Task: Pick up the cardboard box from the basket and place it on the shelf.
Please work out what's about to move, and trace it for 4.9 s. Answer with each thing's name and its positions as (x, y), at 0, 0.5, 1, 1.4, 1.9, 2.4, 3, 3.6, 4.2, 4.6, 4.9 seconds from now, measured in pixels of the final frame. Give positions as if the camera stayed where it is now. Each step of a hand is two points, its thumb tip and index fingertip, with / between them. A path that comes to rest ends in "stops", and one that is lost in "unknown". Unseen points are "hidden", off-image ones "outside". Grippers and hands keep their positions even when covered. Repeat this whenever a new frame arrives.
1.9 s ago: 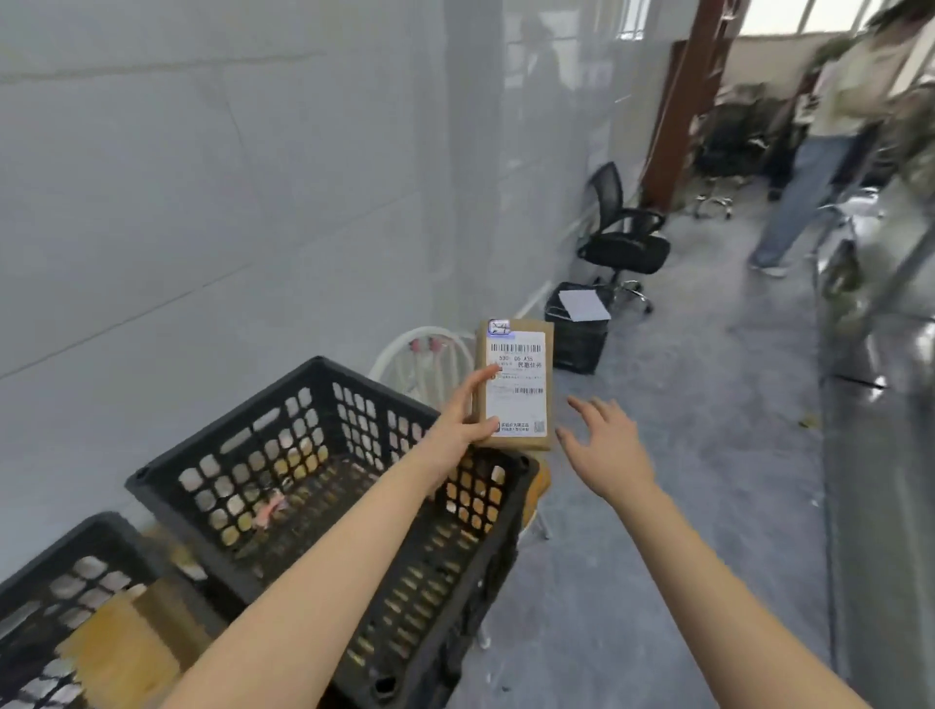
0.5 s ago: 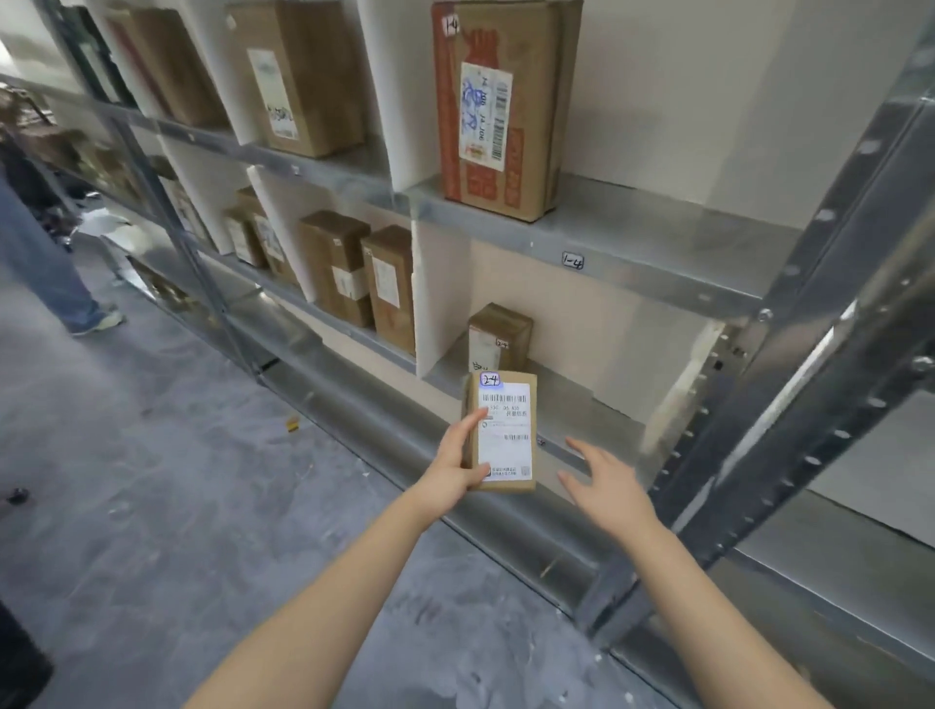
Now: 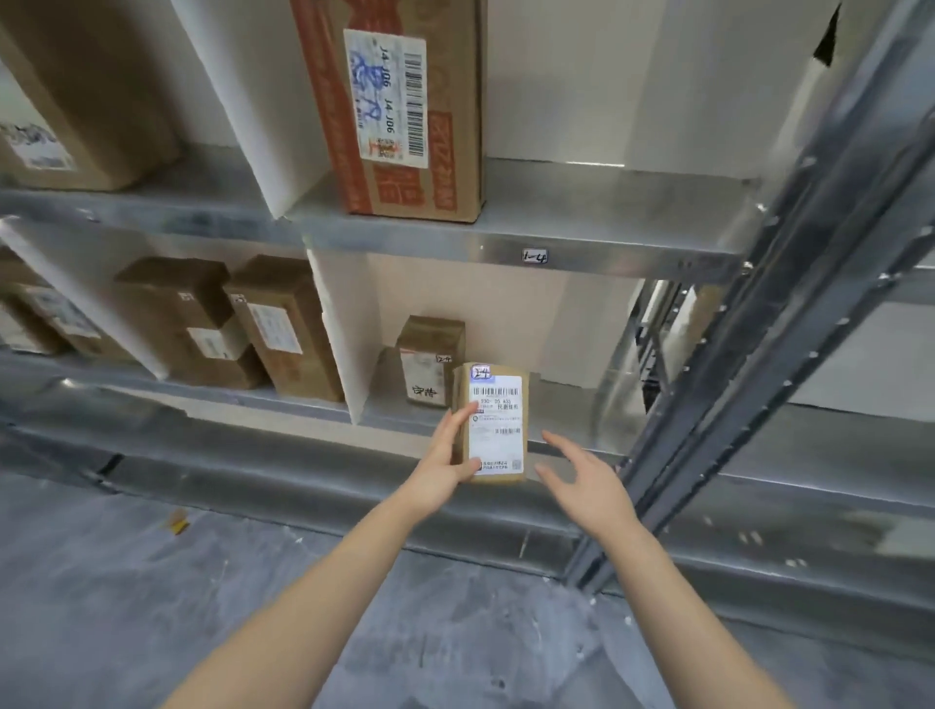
small cardboard box with white label marked 2-4: (492, 422) (511, 398) (523, 385) (521, 388) (518, 385) (518, 385) hidden hidden hidden hidden hidden
left hand: (479, 462)/(481, 402) (498, 433)/(509, 392) (491, 427)/(508, 398) (493, 438)/(499, 408) (480, 452)/(476, 409) (579, 506)/(595, 457) outside unknown
right hand: (538, 463)/(542, 431) (526, 435)/(535, 398) (534, 434)/(542, 402) (535, 439)/(549, 413) (545, 457)/(560, 421) (654, 547)/(688, 510) outside unknown

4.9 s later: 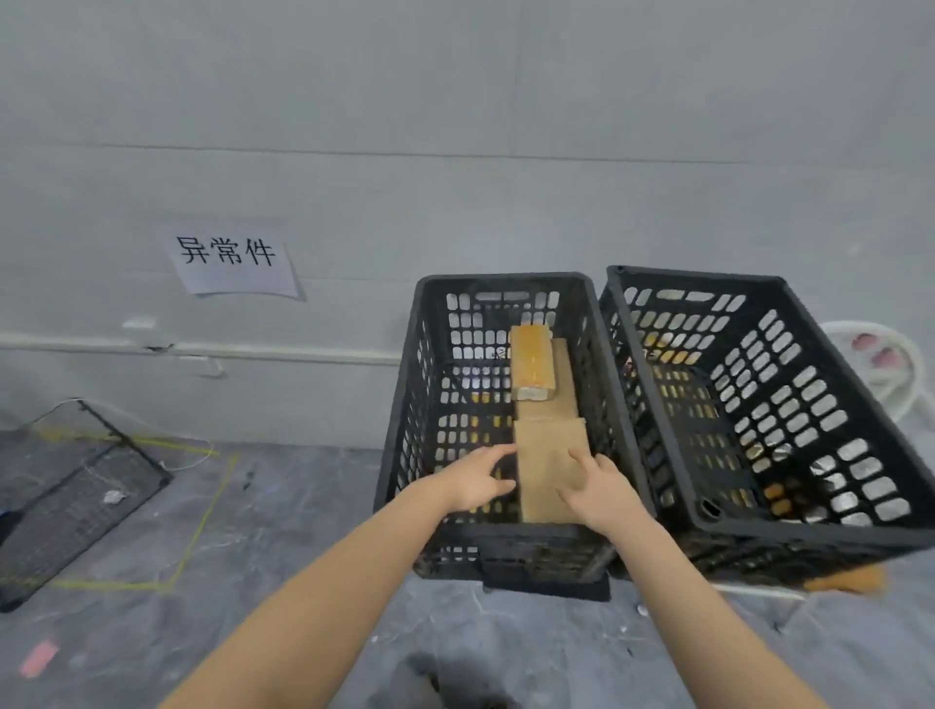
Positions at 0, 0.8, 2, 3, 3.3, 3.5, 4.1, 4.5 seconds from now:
medium cardboard box with white label marked 1-2: (552, 468) (548, 467) (526, 291) (547, 290) (575, 298) (609, 308) outside outside
left hand: (516, 480)/(514, 443) (524, 485)/(532, 439) (510, 312)/(494, 251) (522, 276)/(528, 241) (569, 311)/(564, 251) (587, 325)/(602, 266) (934, 472)/outside outside
right hand: (557, 483)/(570, 444) (567, 491)/(569, 445) (570, 301)/(579, 274) (586, 304)/(592, 277) (600, 321)/(611, 288) (623, 334)/(639, 297) outside outside

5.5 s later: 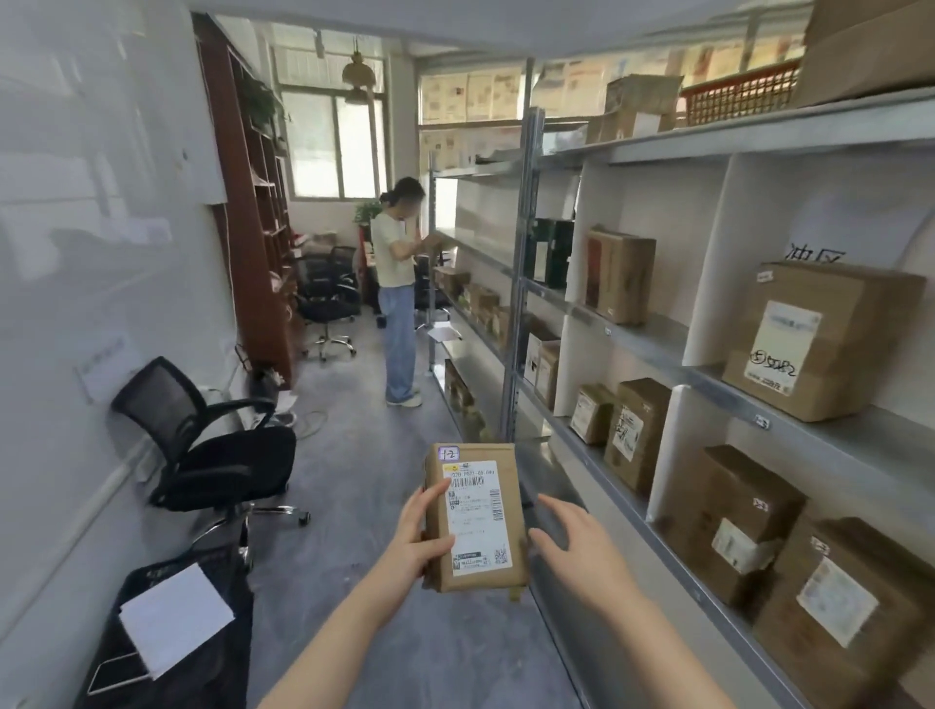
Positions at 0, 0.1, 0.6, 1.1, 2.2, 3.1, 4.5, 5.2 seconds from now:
medium cardboard box with white label marked 1-2: (475, 516) (474, 469) (503, 368) (566, 298) (641, 285) (642, 297) hidden hidden
left hand: (455, 536)/(449, 479) (459, 492)/(455, 443) (496, 386)/(501, 359) (562, 313)/(573, 286) (621, 326)/(639, 300) (627, 494)/(678, 497) unknown
right hand: (532, 525)/(537, 490) (525, 486)/(531, 460) (530, 389)/(541, 377) (575, 334)/(606, 321) (637, 323)/(662, 311) (621, 531)/(673, 563) unknown

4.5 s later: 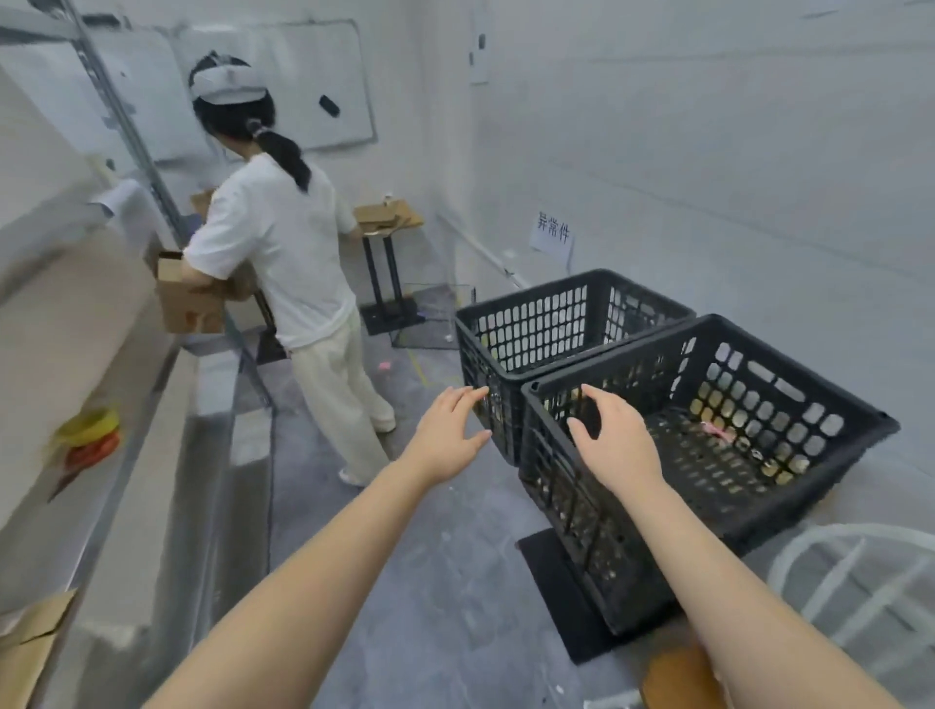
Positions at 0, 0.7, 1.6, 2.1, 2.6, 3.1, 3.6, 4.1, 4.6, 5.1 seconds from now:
slim yellow-taped cardboard box: hidden (621, 348) (621, 348) (619, 347) (610, 308) (613, 261) (620, 262) (624, 279) (653, 402) outside
left hand: (487, 427)/(481, 386) (494, 313)/(503, 296) (569, 333)/(588, 327) (591, 346)/(610, 345) (580, 314)/(601, 303) (585, 269)/(604, 257) (596, 254)/(617, 244) (592, 282)/(613, 268) (621, 387)/(647, 383) outside
right hand: (571, 416)/(584, 385) (528, 321)/(547, 310) (589, 342)/(608, 344) (598, 359)/(616, 354) (593, 318)/(597, 311) (581, 267)/(613, 275) (592, 268)/(616, 262) (597, 291)/(615, 282) (615, 474)/(659, 509) outside

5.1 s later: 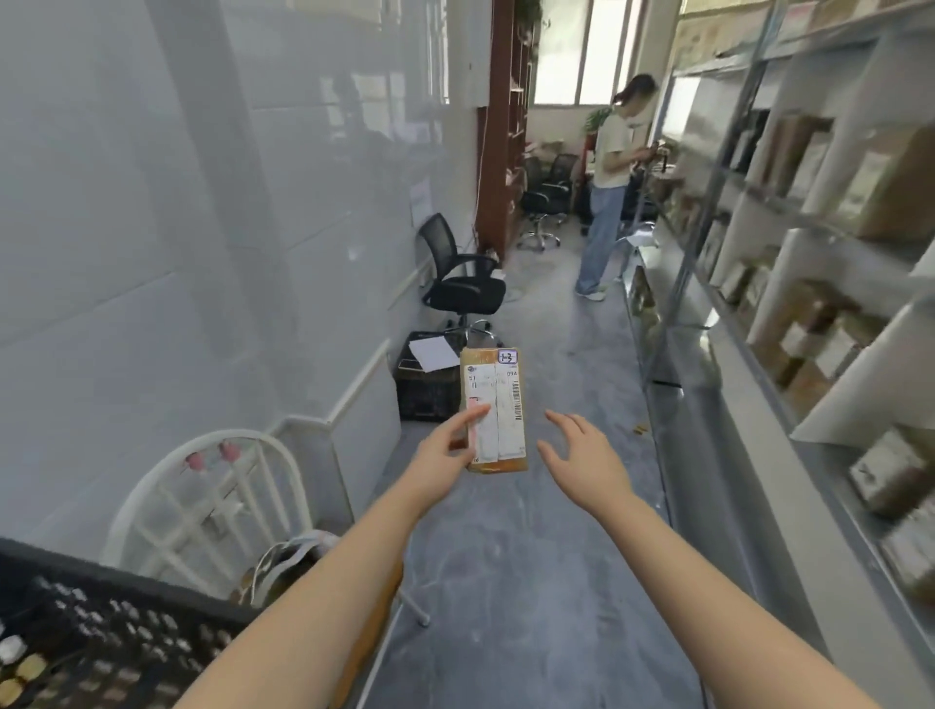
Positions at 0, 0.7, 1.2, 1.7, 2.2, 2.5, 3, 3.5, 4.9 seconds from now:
slim yellow-taped cardboard box: (494, 409) (590, 279) (634, 245) (674, 237) (750, 216) (817, 193) (901, 185) (909, 202) (912, 206)
left hand: (470, 450)/(490, 407) (568, 303)/(589, 282) (614, 264)/(632, 247) (657, 253)/(675, 238) (734, 234)/(753, 217) (797, 218)/(808, 196) (867, 212)/(890, 191) (862, 237)/(895, 212) (821, 237)/(846, 230)
right hand: (542, 440)/(550, 411) (611, 303)/(623, 293) (648, 264)/(659, 258) (680, 257)/(700, 254) (735, 245)/(761, 238) (797, 220)/(822, 207) (874, 212)/(902, 201) (870, 234)/(905, 218) (837, 248)/(877, 241)

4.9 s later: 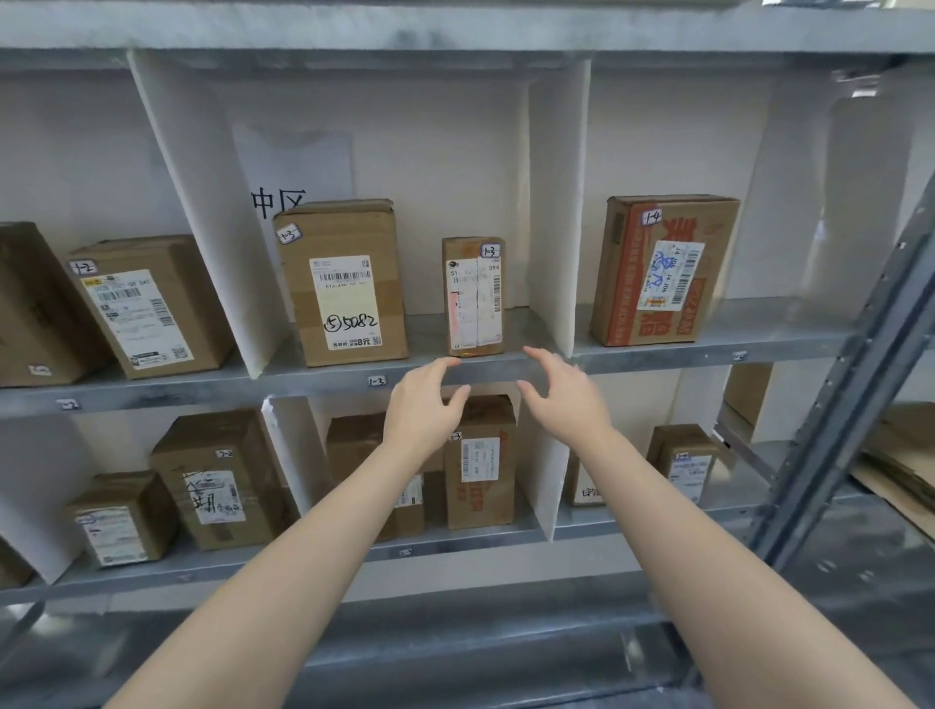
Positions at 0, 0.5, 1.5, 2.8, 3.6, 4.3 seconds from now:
left hand: (468, 382)/(459, 356) (827, 519)/(808, 474) outside unknown
right hand: (519, 379)/(526, 346) (929, 548)/(932, 503) unknown

